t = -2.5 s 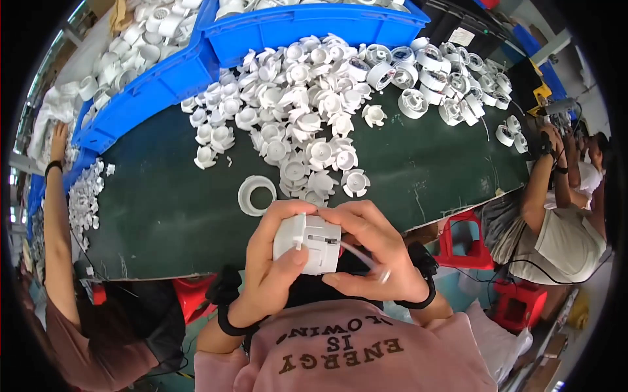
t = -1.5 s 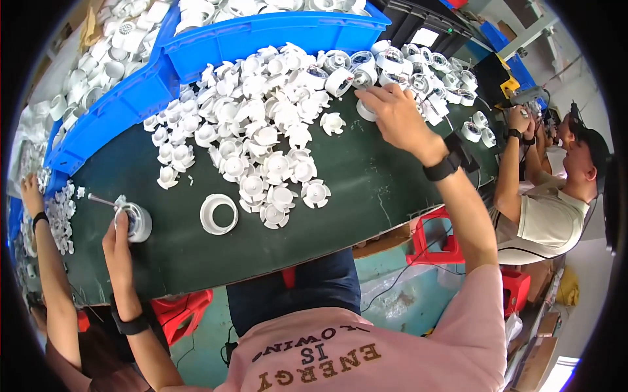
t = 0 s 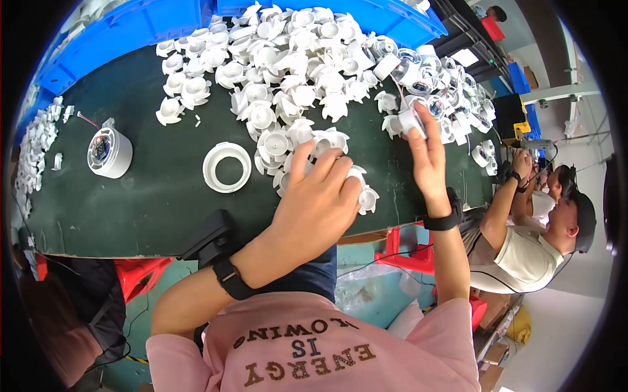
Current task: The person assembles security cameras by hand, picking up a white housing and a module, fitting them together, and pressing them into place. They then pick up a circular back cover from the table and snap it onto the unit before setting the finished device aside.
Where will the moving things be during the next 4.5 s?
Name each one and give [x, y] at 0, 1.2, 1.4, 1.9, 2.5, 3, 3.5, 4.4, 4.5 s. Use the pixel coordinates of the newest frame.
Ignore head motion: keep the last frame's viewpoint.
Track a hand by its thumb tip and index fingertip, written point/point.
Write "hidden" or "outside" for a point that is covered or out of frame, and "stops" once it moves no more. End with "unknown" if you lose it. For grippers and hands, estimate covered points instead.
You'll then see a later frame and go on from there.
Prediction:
round wired module: [412, 120] [404, 119] [453, 98] [446, 59] [436, 99] [491, 136] [473, 142] [187, 284] [178, 283]
round wired module: hidden [416, 106] [415, 114] [409, 114] [386, 149] [370, 180] [384, 167] [421, 116] [421, 116]
white finned insert: [392, 125] [386, 126] [395, 110] [419, 65] [371, 107] hidden hidden [216, 249] [212, 249]
left hand: [350, 200]/[348, 189] [361, 197]/[373, 169] [362, 227]/[376, 203] [383, 151]/[374, 128] [341, 55]/[361, 76] [382, 92]/[368, 81] [370, 102]/[359, 98] [159, 238]/[199, 221] [157, 238]/[194, 218]
right hand: [413, 126]/[414, 103] [398, 133]/[403, 105] [455, 100]/[455, 82] [451, 57]/[421, 52] [382, 117]/[387, 102] [375, 153]/[362, 148] [365, 155]/[373, 151] [260, 189]/[246, 172] [259, 191]/[248, 177]

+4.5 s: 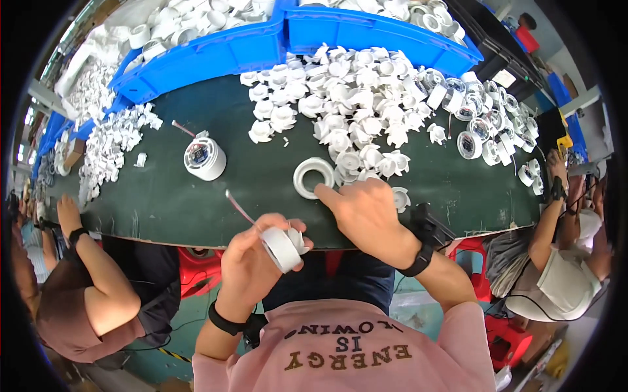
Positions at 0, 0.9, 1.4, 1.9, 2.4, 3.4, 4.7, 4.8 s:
white ring cover: [314, 178] [351, 239] [355, 245] [363, 255] [360, 245] [389, 221] hidden hidden
round wired module: [280, 249] [324, 240] [329, 247] [334, 256] [334, 245] [391, 241] [390, 239] [396, 234]
white cylindrical housing: hidden hidden hidden hidden hidden hidden [364, 247] [375, 237]
white finned insert: [296, 241] [338, 240] hidden hidden hidden hidden hidden hidden
left hand: [252, 227]/[284, 216] [322, 224]/[335, 187] [331, 233]/[341, 222] [338, 246]/[347, 228] [335, 228]/[344, 214] [217, 40]/[204, 21] [363, 271]/[370, 223] [372, 267]/[375, 205]
right hand: [336, 202]/[327, 190] [340, 265]/[359, 216] [333, 275]/[360, 222] [339, 286]/[358, 227] [338, 281]/[363, 211] [369, 252]/[392, 207] [388, 266]/[388, 210] [392, 261]/[392, 209]

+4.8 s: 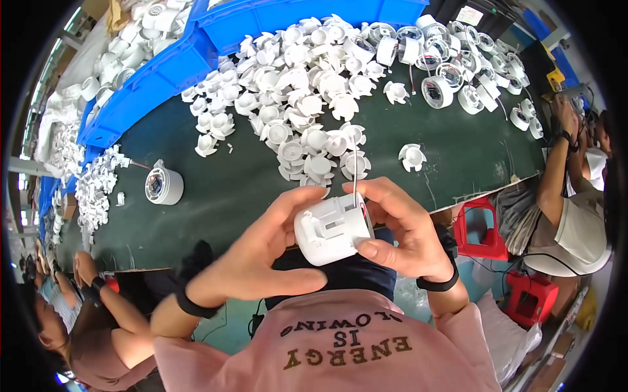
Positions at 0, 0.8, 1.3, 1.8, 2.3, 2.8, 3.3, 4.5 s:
round wired module: [361, 220] [325, 231] [185, 201] [173, 187] stops
round wired module: [437, 92] [437, 92] [442, 102] [429, 148] [422, 152] [291, 213] [243, 246] [293, 226]
white cylindrical housing: [328, 230] [304, 219] [185, 200] [181, 189] stops
white finned insert: [412, 157] [412, 157] [412, 157] [412, 157] [369, 182] [322, 208] [277, 233] [313, 218]
left hand: [321, 269]/[326, 193] [323, 242]/[292, 194] [172, 191]/[183, 189] [180, 212]/[164, 188] [336, 230]/[334, 194] [277, 204]/[289, 181] [245, 233]/[248, 203] [276, 203]/[301, 203]
right hand: [356, 254]/[348, 192] [338, 250]/[333, 195] [443, 116]/[446, 84] [429, 160]/[435, 126] [424, 171]/[427, 127] [321, 213]/[288, 156] outside [320, 248]/[331, 195]

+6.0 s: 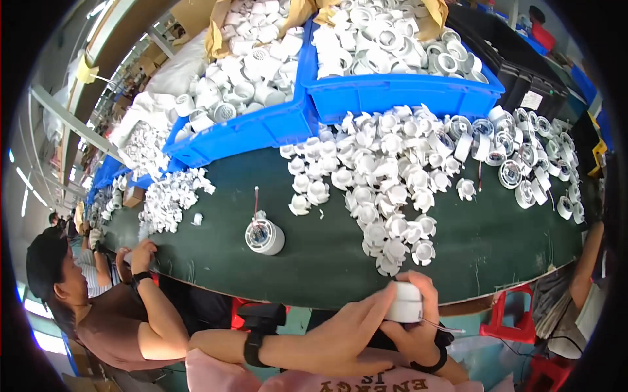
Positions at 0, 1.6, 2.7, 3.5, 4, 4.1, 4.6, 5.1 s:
round wired module: [404, 311] [405, 308] [364, 303] [339, 267] [242, 222] stops
round wired module: [510, 173] [510, 173] [510, 173] [510, 173] [487, 161] [489, 181] [472, 183] [474, 199]
white cylindrical housing: hidden [377, 297] [354, 288] [334, 262] [248, 224] stops
left hand: [391, 341]/[390, 276] [377, 314]/[368, 275] [345, 293]/[349, 267] [341, 266]/[334, 244] [232, 219]/[226, 212] [228, 229]/[217, 216] [315, 272]/[314, 255] [327, 273]/[325, 260]
right hand: [375, 323]/[408, 275] [386, 319]/[407, 281] [356, 318]/[381, 282] [401, 266]/[404, 230] [482, 174]/[493, 144] [481, 193]/[495, 163] [477, 191]/[478, 161] [480, 204]/[480, 177]

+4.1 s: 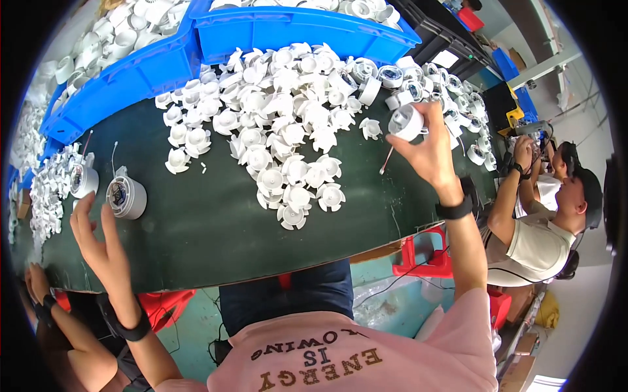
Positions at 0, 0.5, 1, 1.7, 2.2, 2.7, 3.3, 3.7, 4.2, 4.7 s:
round wired module: [406, 122] [389, 122] [389, 140] [374, 140] [225, 255] [173, 260] [238, 278] [267, 275] [295, 287] [246, 307]
white ring cover: hidden hidden hidden hidden hidden hidden [291, 260] [296, 261] [315, 280] [258, 302]
white finned insert: [370, 128] [370, 128] [370, 128] [362, 145] [294, 195] [203, 266] [263, 269] hidden hidden hidden
left hand: [106, 208]/[93, 194] [213, 240]/[207, 219] [227, 240]/[221, 223] [256, 255]/[251, 225] [272, 255]/[227, 203] [168, 251]/[201, 216] [243, 252]/[255, 237] [260, 256]/[273, 235] [289, 284]/[290, 247] [229, 293]/[244, 274]
right hand: [394, 135]/[412, 107] [393, 132]/[393, 103] [396, 146]/[394, 119] [375, 148]/[371, 121] [264, 212]/[251, 175] outside [280, 296]/[293, 222] [288, 282]/[299, 231] [314, 292]/[293, 231] [293, 295]/[268, 279]

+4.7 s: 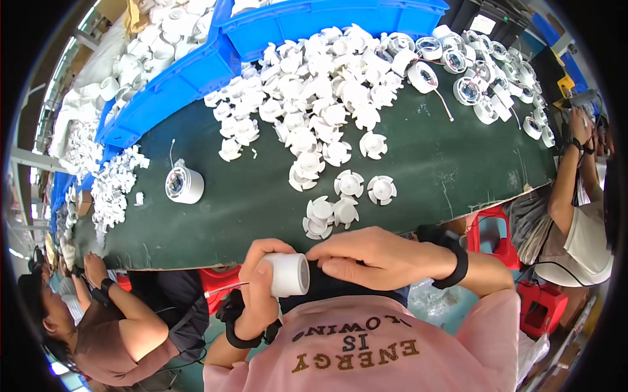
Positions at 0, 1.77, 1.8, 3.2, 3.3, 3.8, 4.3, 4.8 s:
round wired module: [276, 274] [386, 185] [389, 182] [337, 238] [334, 243] [336, 232] [172, 216] [162, 202]
round wired module: hidden hidden hidden [477, 108] [477, 108] [477, 108] [482, 109] [430, 128]
white ring cover: [296, 274] [373, 176] [375, 174] hidden hidden hidden hidden hidden
white cylindrical housing: hidden [176, 46] [187, 57] [319, 239] [316, 243] [312, 224] [176, 217] [170, 203]
left hand: [267, 264]/[286, 249] [159, 38]/[180, 34] [166, 47]/[191, 40] [312, 249]/[317, 214] [312, 254]/[317, 218] [346, 244]/[308, 190] [164, 209]/[172, 206] [329, 194]/[333, 158]
right hand: [330, 269]/[309, 254] [391, 197]/[385, 166] [396, 192]/[386, 163] [344, 272]/[345, 209] [339, 277]/[342, 212] [350, 266]/[346, 211] [484, 119]/[477, 86] [434, 134]/[439, 119]

